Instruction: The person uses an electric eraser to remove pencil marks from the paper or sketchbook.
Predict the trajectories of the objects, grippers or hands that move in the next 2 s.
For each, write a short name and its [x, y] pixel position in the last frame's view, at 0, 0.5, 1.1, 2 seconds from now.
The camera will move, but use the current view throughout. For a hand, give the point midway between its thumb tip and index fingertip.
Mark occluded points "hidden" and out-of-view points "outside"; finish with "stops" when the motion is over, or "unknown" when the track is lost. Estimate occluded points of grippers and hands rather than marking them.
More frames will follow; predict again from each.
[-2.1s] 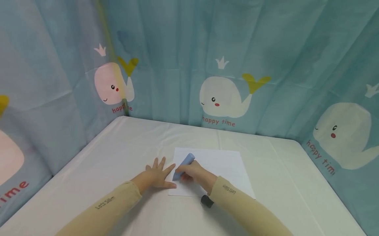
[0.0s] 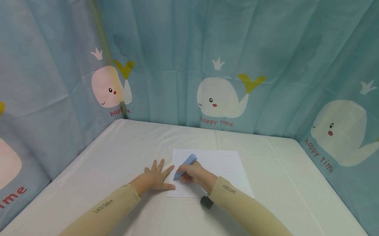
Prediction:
light blue electric eraser: [185, 167] [196, 163] [250, 158] [261, 177]
right hand: [176, 172] [185, 167] [246, 156] [261, 180]

